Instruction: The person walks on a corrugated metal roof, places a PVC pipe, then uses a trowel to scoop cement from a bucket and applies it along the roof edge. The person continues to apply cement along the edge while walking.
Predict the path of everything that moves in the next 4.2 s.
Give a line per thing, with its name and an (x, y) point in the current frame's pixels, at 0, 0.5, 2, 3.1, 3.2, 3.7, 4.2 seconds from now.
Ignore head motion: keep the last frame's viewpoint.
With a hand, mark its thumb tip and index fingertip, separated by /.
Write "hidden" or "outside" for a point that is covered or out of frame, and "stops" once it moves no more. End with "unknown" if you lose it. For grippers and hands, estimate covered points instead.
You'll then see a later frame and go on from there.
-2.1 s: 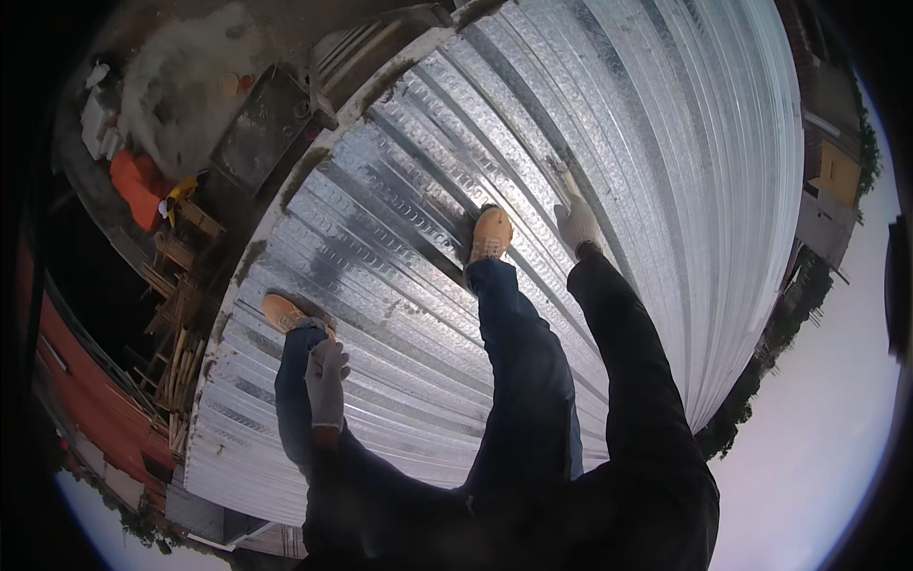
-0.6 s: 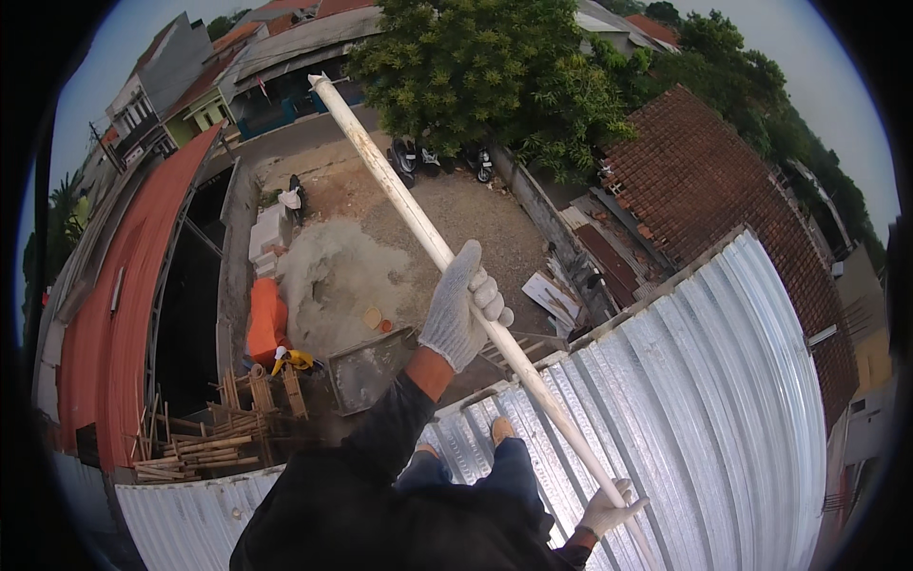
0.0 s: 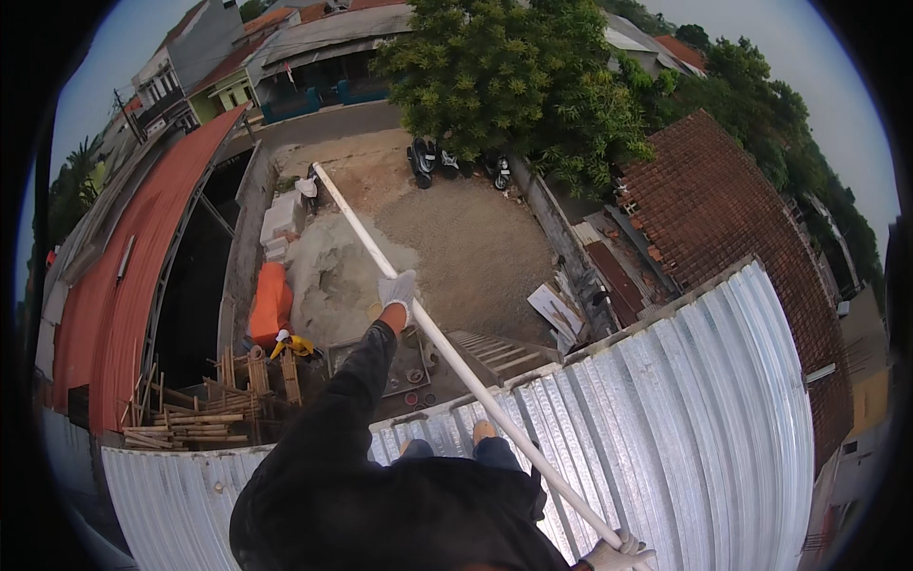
long white PVC pipe: (445, 347) (457, 388) (396, 372) (417, 378) (415, 377) (404, 377) (407, 373)
left hand: (413, 271)/(401, 274) (415, 339)/(416, 347) (397, 369)/(401, 372) (415, 372)/(418, 375) (414, 370)/(416, 372) (403, 374)/(406, 377) (424, 358)/(424, 363)
right hand: (657, 545)/(641, 543) (794, 460)/(770, 451) (419, 321)/(418, 330) (420, 359)/(411, 359) (425, 354)/(417, 351) (401, 354)/(403, 352) (396, 353)/(395, 357)

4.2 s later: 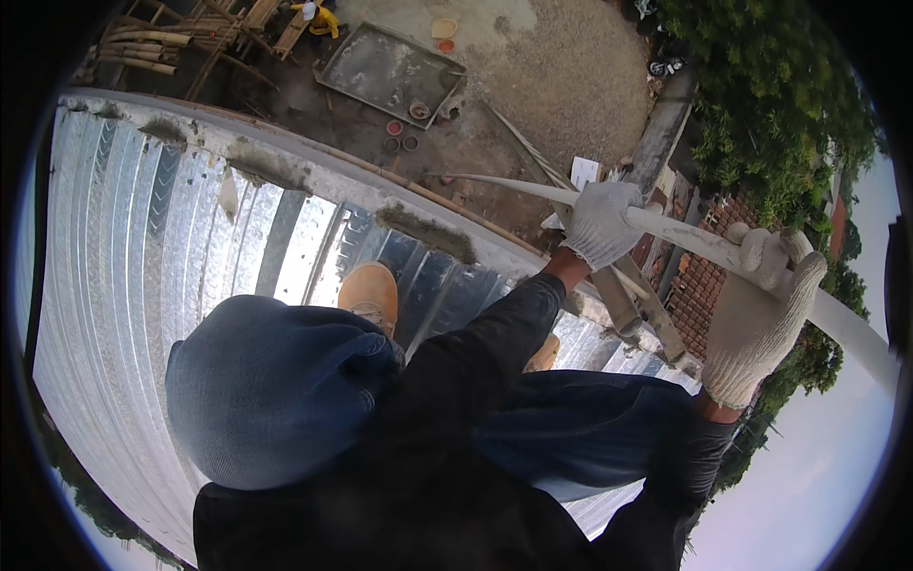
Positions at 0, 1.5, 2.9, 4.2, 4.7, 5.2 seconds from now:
long white PVC pipe: (635, 217) (586, 224) (585, 212) (536, 212) (536, 209) (540, 198)
left hand: (655, 216)/(633, 213) (590, 220)/(579, 218) (587, 207)/(569, 205) (545, 199)/(530, 206) (543, 195)/(526, 200) (548, 183)/(534, 191)
right hand: (820, 261)/(781, 237) (817, 307)/(756, 294) (669, 230)/(657, 218) (576, 262)/(566, 238) (569, 255)/(561, 233) (582, 231)/(574, 215)

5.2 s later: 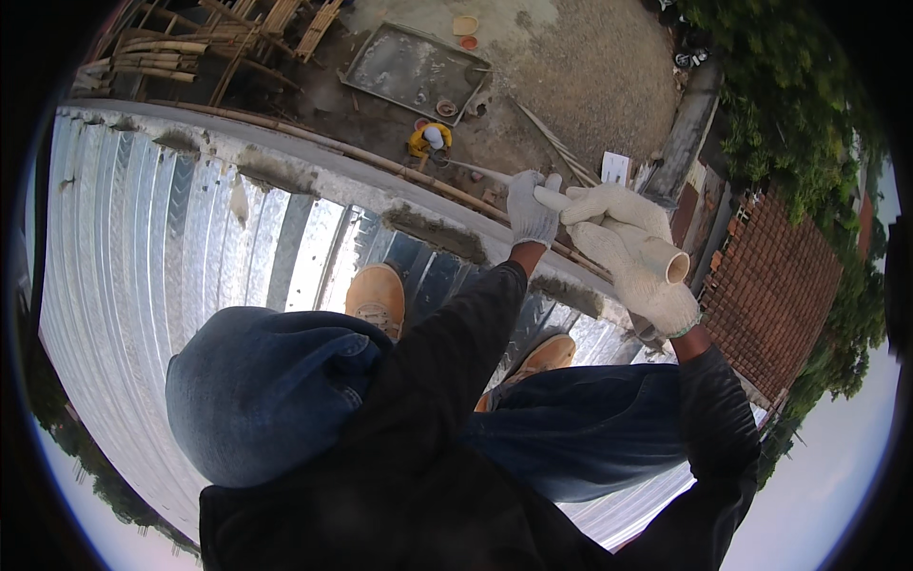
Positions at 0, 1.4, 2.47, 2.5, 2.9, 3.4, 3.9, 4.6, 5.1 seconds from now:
right hand: (577, 232)/(571, 215) (716, 137)/(690, 163) unknown

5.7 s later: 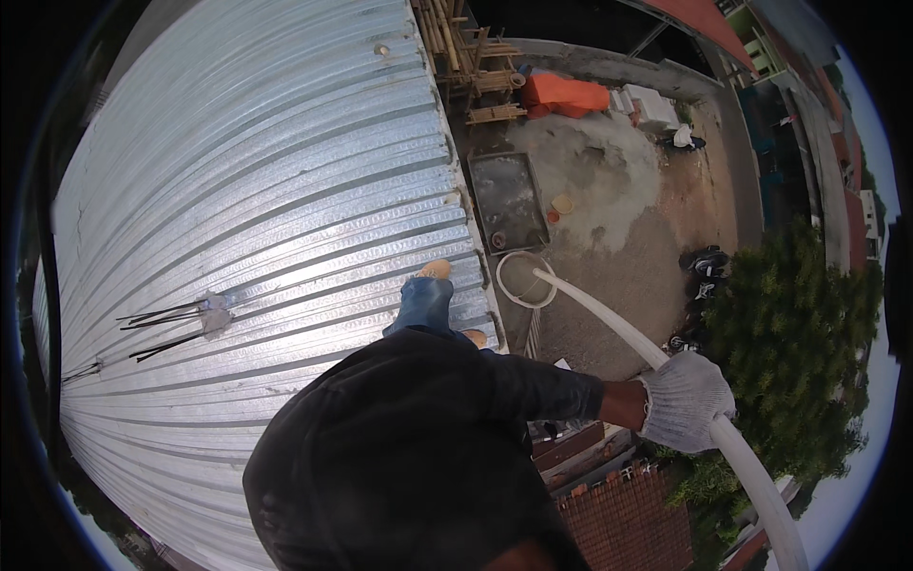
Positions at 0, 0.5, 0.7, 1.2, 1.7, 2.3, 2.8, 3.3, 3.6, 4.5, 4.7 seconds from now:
long white PVC pipe: (656, 357) (517, 297) (548, 283) (440, 217) (467, 255) (542, 296) (669, 382) (616, 474) (634, 494) (598, 470) (601, 421)
small bucket of cement: (525, 278) (356, 234) (299, 230) (260, 220) (343, 229) stops
left hand: (715, 442)/(707, 421) (634, 384)/(629, 359) (560, 299)/(552, 277) (466, 233)/(445, 225) (417, 233)/(392, 247) (478, 222)/(448, 228) (625, 325)/(613, 310) (582, 399)/(580, 387) (605, 454)/(606, 443) (552, 397)/(558, 395) (598, 387)/(608, 376)
right hand: (812, 491)/(790, 492) (801, 459)/(778, 450) (792, 362)/(767, 355) unknown

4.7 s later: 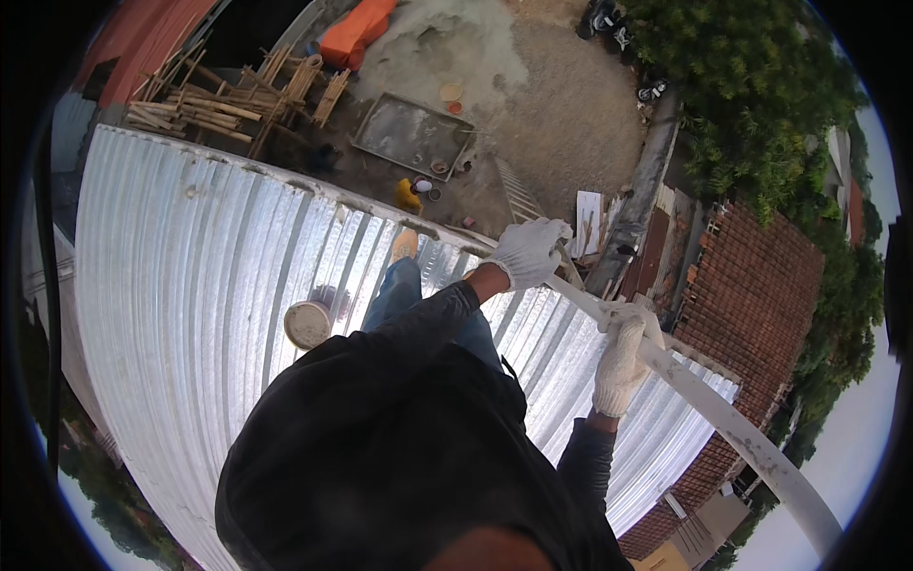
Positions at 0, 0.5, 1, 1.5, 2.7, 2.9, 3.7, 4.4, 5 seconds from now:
long white PVC pipe: (588, 303) (580, 291) (590, 304) (517, 272) (448, 223) (445, 221) (447, 224) (452, 225) (563, 289)
small bucket of cement: hidden hidden hidden hidden (430, 179) (430, 179) (430, 179) (433, 179) (404, 240)
left hand: (561, 266)/(566, 240) (671, 349)/(661, 326) (579, 309)/(578, 297) (501, 261)/(501, 233) (472, 255)/(462, 251) (469, 250)/(459, 247) (467, 257)/(459, 252) (488, 270)/(481, 260) (555, 314)/(576, 222)
right hand: (632, 318)/(615, 318) (543, 268)/(547, 263) (708, 433)/(689, 352) (507, 267)/(507, 272) (448, 251)/(445, 244) (446, 249)/(443, 242) (443, 245)/(442, 244) (463, 260)/(463, 264) (614, 297)/(595, 299)

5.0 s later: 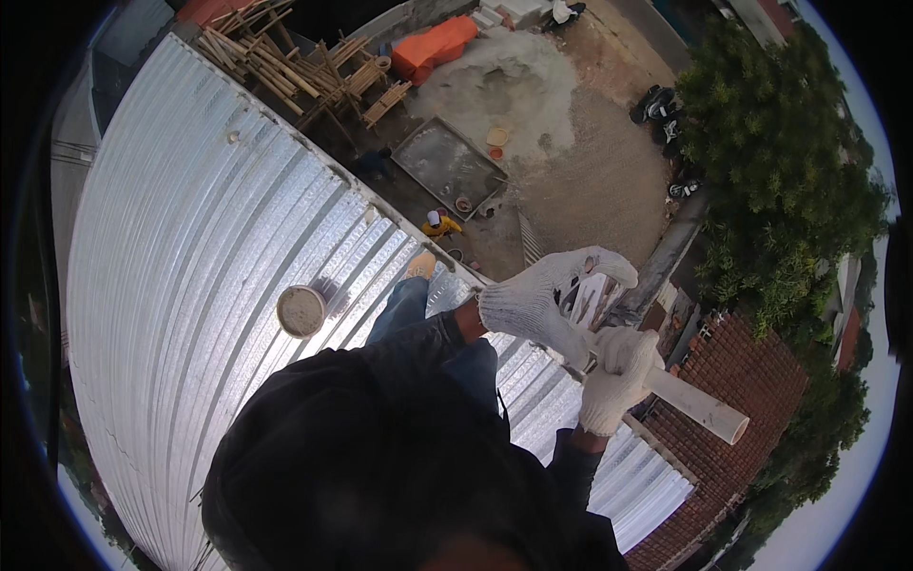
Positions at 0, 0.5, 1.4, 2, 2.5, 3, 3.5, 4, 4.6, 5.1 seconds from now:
long white PVC pipe: (588, 343) (588, 410) (603, 348) (600, 393) (585, 383) (607, 374) (607, 318) (725, 275) (727, 393) (564, 140)
small bucket of cement: (454, 256) (466, 251) (488, 243) (485, 244) (472, 227) (481, 222) (476, 231) (501, 286) (509, 318) (533, 332)
left hand: (584, 361)/(620, 282) (583, 381)/(567, 374) (667, 410)/(671, 387) (612, 418)/(637, 356) (541, 319)/(532, 302) (576, 304)/(561, 301) (622, 315)/(596, 310) (720, 343)/(729, 312) (609, 329)/(614, 288) (593, 233)/(567, 255)
right hand: (633, 359)/(615, 359) outside/(691, 564) (571, 327)/(566, 324) (557, 320)/(543, 331) (569, 314)/(552, 332) (592, 313)/(581, 330) (684, 341)/(645, 366) (634, 334)/(690, 293) unknown

